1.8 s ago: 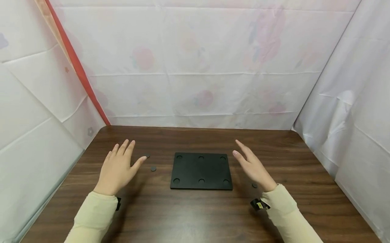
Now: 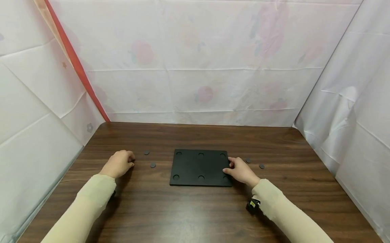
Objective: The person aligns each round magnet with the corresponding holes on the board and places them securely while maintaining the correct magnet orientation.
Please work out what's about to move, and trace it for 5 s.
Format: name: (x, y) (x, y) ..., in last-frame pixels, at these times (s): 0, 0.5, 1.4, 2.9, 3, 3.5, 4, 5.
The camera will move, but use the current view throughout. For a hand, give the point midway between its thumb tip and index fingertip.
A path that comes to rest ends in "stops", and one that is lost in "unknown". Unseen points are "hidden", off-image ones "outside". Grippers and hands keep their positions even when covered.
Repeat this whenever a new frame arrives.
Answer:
round dark gray magnet: (133, 160) (130, 158) (131, 160) (153, 150) (157, 149) (173, 149) (177, 151) (179, 153)
left hand: (127, 163) (123, 161) (123, 162) (144, 150) (149, 149) (165, 149) (170, 151) (172, 155)

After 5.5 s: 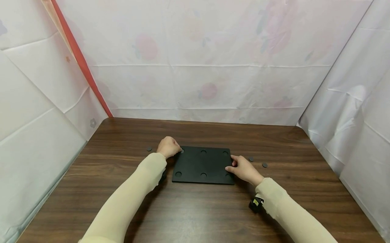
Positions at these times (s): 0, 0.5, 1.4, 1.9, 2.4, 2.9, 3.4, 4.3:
left hand: (174, 152) (174, 147) (144, 143) (142, 146) stops

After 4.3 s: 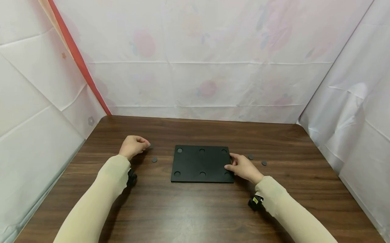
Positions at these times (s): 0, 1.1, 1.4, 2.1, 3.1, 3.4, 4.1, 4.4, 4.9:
round dark gray magnet: (150, 147) (174, 171) (175, 171) stops
left hand: (142, 144) (166, 172) (168, 171) (169, 171) (170, 172) (170, 173) (171, 173) (170, 172) (157, 154)

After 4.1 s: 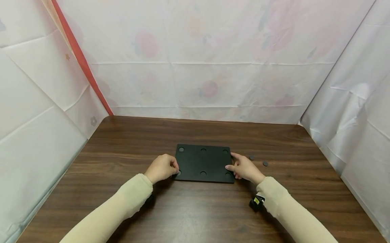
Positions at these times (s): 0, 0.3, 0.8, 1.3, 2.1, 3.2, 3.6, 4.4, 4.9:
round dark gray magnet: hidden hidden (156, 160) (156, 160) (156, 160) (156, 160) (156, 160) (166, 153) (185, 149)
left hand: (172, 173) (171, 171) (158, 154) (149, 153) (148, 160) (149, 160) (147, 162) (160, 154) (177, 150)

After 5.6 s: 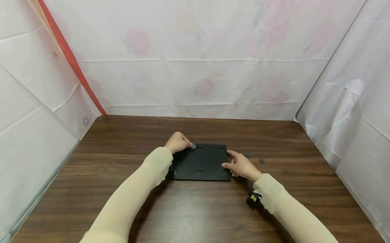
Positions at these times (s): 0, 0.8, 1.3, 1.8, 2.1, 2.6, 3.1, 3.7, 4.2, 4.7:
left hand: (184, 148) (191, 149) (193, 149) (190, 148) (182, 143) (167, 147) (164, 156) (169, 159) stops

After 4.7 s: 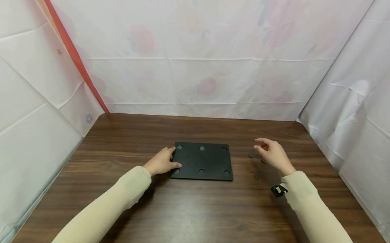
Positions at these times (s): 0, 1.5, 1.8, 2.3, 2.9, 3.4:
round dark gray magnet: (250, 155) (250, 156) (251, 156) (251, 156) (245, 149) hidden
right hand: (250, 144) (246, 156) (247, 157) (248, 157) (240, 151) unknown

